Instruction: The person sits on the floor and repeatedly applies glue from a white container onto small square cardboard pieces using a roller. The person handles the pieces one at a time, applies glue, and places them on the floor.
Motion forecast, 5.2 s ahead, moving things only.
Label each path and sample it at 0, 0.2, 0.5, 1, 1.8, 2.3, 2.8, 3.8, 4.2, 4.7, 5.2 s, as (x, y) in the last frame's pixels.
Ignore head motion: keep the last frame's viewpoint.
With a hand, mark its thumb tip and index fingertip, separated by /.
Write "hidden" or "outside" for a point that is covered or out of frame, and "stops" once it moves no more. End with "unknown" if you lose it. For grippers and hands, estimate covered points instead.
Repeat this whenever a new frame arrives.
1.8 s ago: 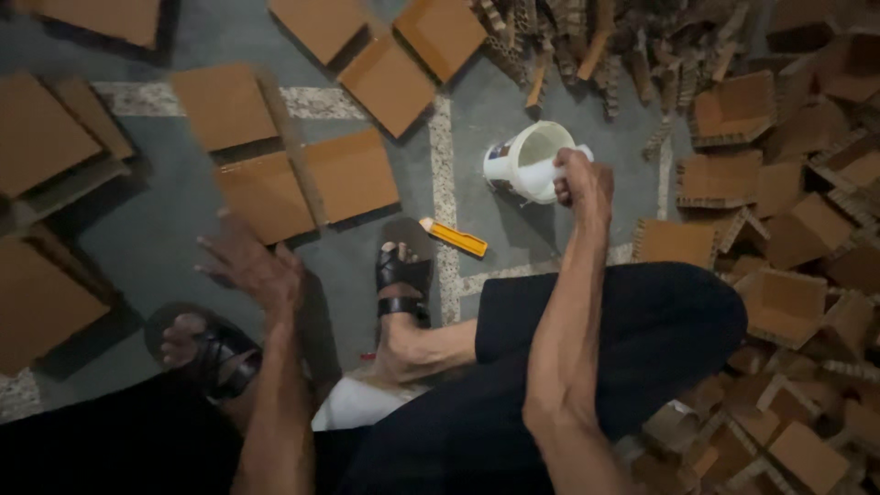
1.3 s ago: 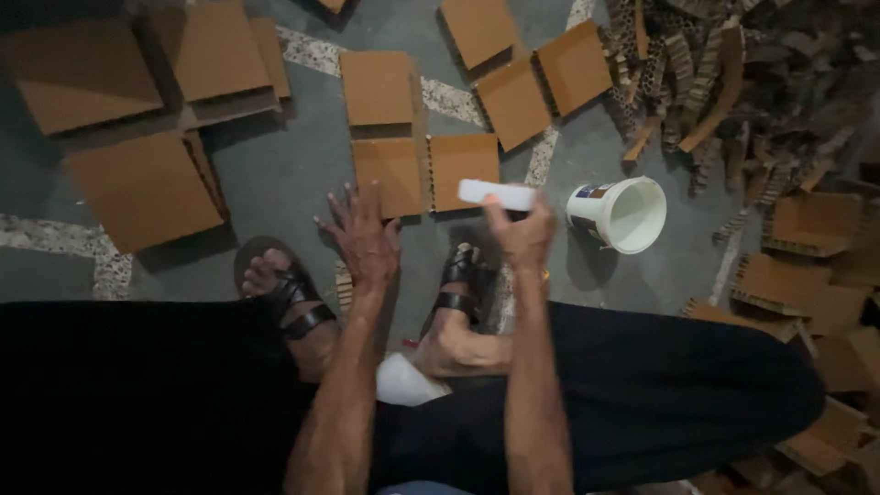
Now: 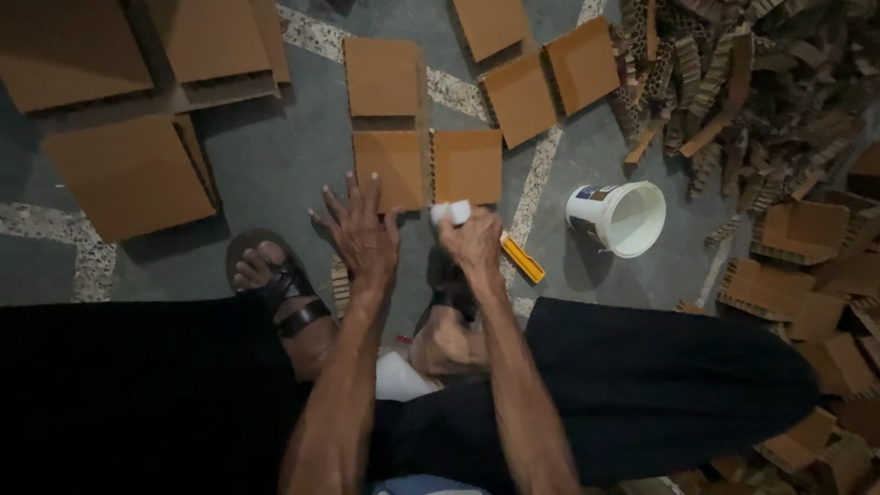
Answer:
white foam glue applicator: (451, 213) (465, 207) (454, 151) (499, 182) (596, 184) (570, 181) (548, 188) (672, 240) (625, 220) (625, 225) (589, 197)
three-panel honeycomb cardboard piece: (406, 146) (406, 146) (406, 146) (406, 146) outside outside stops
three-panel honeycomb cardboard piece: (131, 83) (131, 83) (131, 83) (131, 83) (131, 83) (131, 83) (122, 90) (409, 149) (417, 169) (436, 175) (462, 158)
left hand: (394, 211)/(374, 180) (394, 211)/(373, 177) (395, 207)/(372, 177) (400, 206)/(353, 182) outside (310, 53)/(260, 3) (115, 120)/(66, 53) (387, 139)/(350, 115) (389, 168)/(357, 140) (400, 159)/(378, 138) (419, 154)/(405, 131)
right hand: (444, 214)/(452, 216) (455, 209)/(465, 203) (446, 155)/(453, 149) (491, 185)/(497, 190) (599, 187)/(597, 181) (564, 183)/(556, 186) (535, 190)/(530, 196) (667, 240)/(701, 248) (621, 223)/(631, 224) (653, 230)/(657, 243) (619, 203)/(630, 167)

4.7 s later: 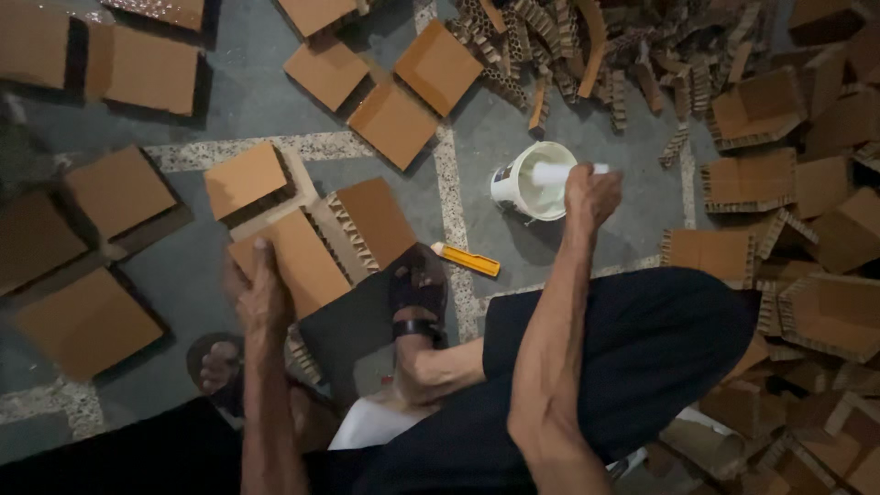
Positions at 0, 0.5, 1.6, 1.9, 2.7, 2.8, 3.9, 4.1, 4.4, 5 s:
white foam glue applicator: (564, 173) (434, 195) (331, 163) (375, 245) (375, 250) (369, 237) (400, 237) (530, 166) (584, 184) (595, 180)
three-panel honeycomb cardboard piece: (300, 239) (295, 222) (260, 224) (241, 219) (246, 213) (244, 206) (274, 222) (281, 234) (307, 262) (314, 260)
left hand: (262, 241)/(253, 228) (266, 234)/(258, 215) (231, 235)/(237, 216) (213, 239)/(221, 215) (214, 234)/(228, 213) (215, 233)/(235, 214) (251, 244)/(250, 224) (253, 249)/(243, 235) (244, 256)/(238, 260) (254, 249)/(231, 240)
right hand: (590, 166)/(606, 175) (457, 189)/(459, 148) (329, 177)/(344, 148) (374, 255)/(395, 249) (368, 260)/(378, 251) (365, 245)/(381, 238) (403, 236)/(412, 223) (525, 179)/(544, 163) (588, 187)/(601, 182) (598, 181)/(602, 189)

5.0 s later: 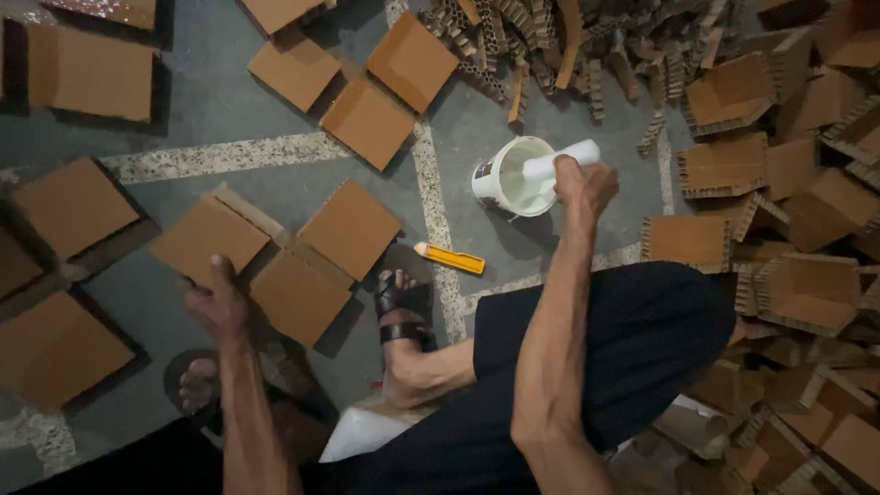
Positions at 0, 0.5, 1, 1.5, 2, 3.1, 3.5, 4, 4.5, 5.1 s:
white foam glue applicator: (561, 159) (469, 175) (322, 148) (364, 217) (369, 214) (383, 110) (354, 147) (324, 158) (399, 267) (561, 176)
three-panel honeycomb cardboard piece: (282, 261) (306, 257) (298, 257) (296, 256) (300, 257) (321, 263) (319, 262) (302, 262) (251, 249) (237, 230)
left hand: (219, 256)/(196, 249) (244, 229)/(219, 208) (249, 236)/(233, 211) (241, 232)/(222, 201) (248, 237)/(241, 205) (271, 246)/(265, 215) (269, 242)/(258, 210) (247, 242)/(236, 209) (165, 252)/(169, 221) (153, 272)/(168, 219)
right hand: (564, 160)/(570, 168) (477, 178)/(473, 176) (307, 155)/(316, 127) (358, 218)/(367, 204) (366, 227)/(384, 211) (377, 129)/(382, 128) (345, 171)/(358, 144) (315, 176)/(326, 143) (401, 284)/(397, 265) (556, 181)/(568, 184)

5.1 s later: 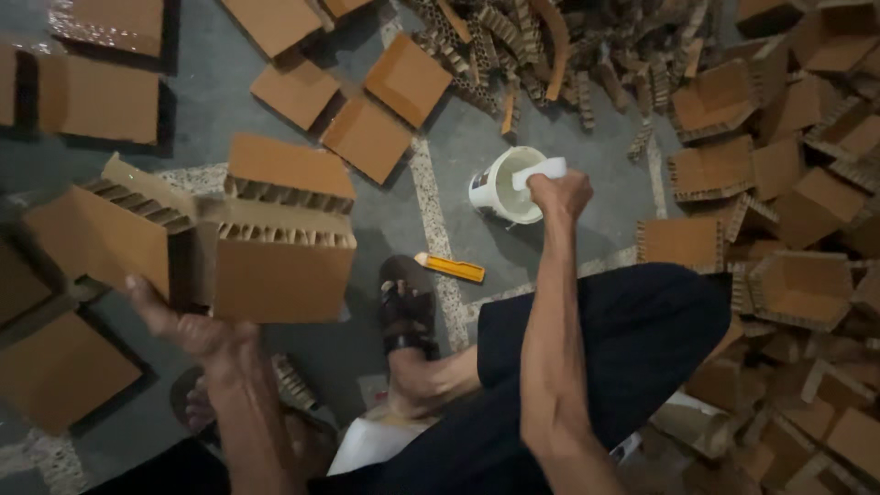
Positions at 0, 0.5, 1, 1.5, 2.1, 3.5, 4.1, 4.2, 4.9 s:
white foam glue applicator: (539, 173) (543, 167) (493, 163) (338, 149) (358, 193) (542, 167) (527, 177) (503, 182) (284, 252)
three-panel honeycomb cardboard piece: (220, 241) (223, 210) (270, 201) (275, 197) (263, 194) (279, 253) (273, 223) (269, 229) (259, 230)
left hand: (136, 287)/(149, 233) (192, 268)/(202, 225) (244, 246)/(254, 222) (276, 250)/(273, 222) (251, 250)/(259, 223) (256, 310)/(225, 328) (275, 285)/(248, 295) (271, 286)/(244, 300) (265, 292)/(244, 306)
right hand: (535, 178)/(547, 180) (536, 163)/(542, 177) (503, 158)/(496, 166) (329, 162)/(350, 152) (351, 211)/(359, 193) (532, 171)/(554, 168) (535, 158)/(536, 170) (505, 167)/(507, 175) (274, 257)/(284, 247)

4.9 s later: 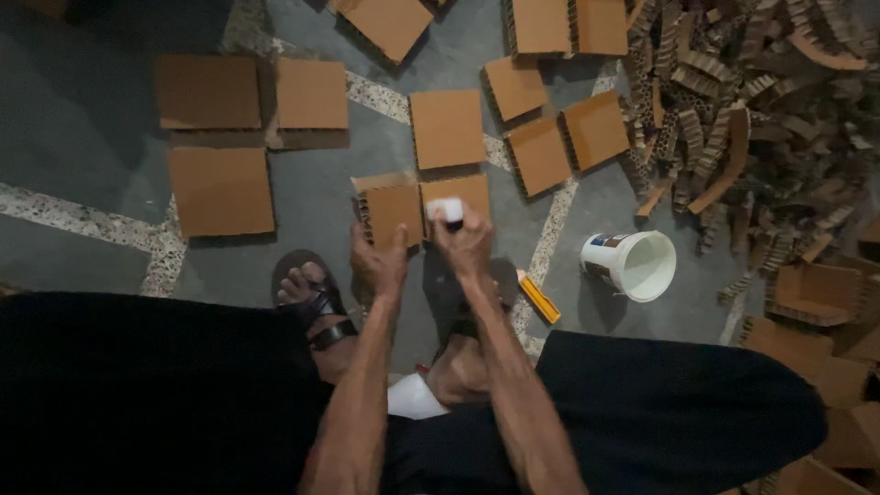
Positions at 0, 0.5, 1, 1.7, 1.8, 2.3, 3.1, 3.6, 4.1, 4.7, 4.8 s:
white foam glue applicator: (444, 210) (446, 233) (439, 175) (436, 152) (433, 179) (624, 226) (665, 301) (673, 297) (492, 246) (480, 204) (484, 227)
three-panel honeycomb cardboard piece: (433, 179) (436, 186) (428, 208) (429, 206) (428, 210) (434, 224) (467, 220) (448, 189) stops
left hand: (399, 228)/(373, 227) (405, 233)/(378, 232) (404, 248)/(377, 243) (406, 246)/(382, 241) (407, 245)/(385, 242) (383, 196)/(392, 148) (441, 279)/(408, 244) (452, 277)/(409, 245) (438, 294)/(438, 255) stops
right hand: (436, 209)/(446, 205) (434, 235)/(446, 237) (432, 179)/(444, 172) (432, 156)/(442, 156) (439, 181)/(444, 182) (616, 228)/(626, 222) (655, 301)/(668, 316) (690, 290)/(680, 298) (484, 250)/(496, 236) (474, 208)/(483, 205) (478, 231)/(489, 224)

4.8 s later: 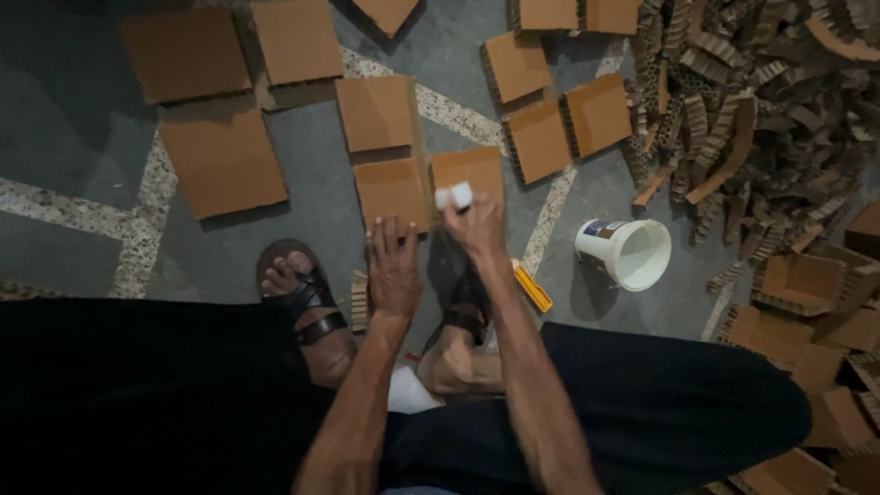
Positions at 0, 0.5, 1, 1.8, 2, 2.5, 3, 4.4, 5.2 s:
white foam glue applicator: (454, 197) (455, 183) (490, 212) (497, 203) (516, 213) (675, 283) (634, 269) (555, 280) (577, 207)
three-panel honeycomb cardboard piece: (238, 92) (238, 92) (238, 92) (238, 92) (238, 92) (227, 66) (270, 84) (424, 133) (430, 132)
left hand: (407, 260)/(410, 224) (411, 266)/(407, 223) (388, 224)/(360, 210) (353, 131)/(302, 99) (277, 99)/(232, 27) (292, 76)/(238, 14) (304, 73)/(236, 36) (419, 168)/(398, 111) (428, 171)/(428, 135)
right hand: (447, 200)/(459, 194) (449, 189)/(458, 181) (488, 210)/(494, 213) (498, 203)/(495, 205) (518, 213)/(516, 211) (672, 280)/(685, 290) (635, 272)/(635, 282) (565, 289)/(568, 260) (573, 216)/(580, 198)

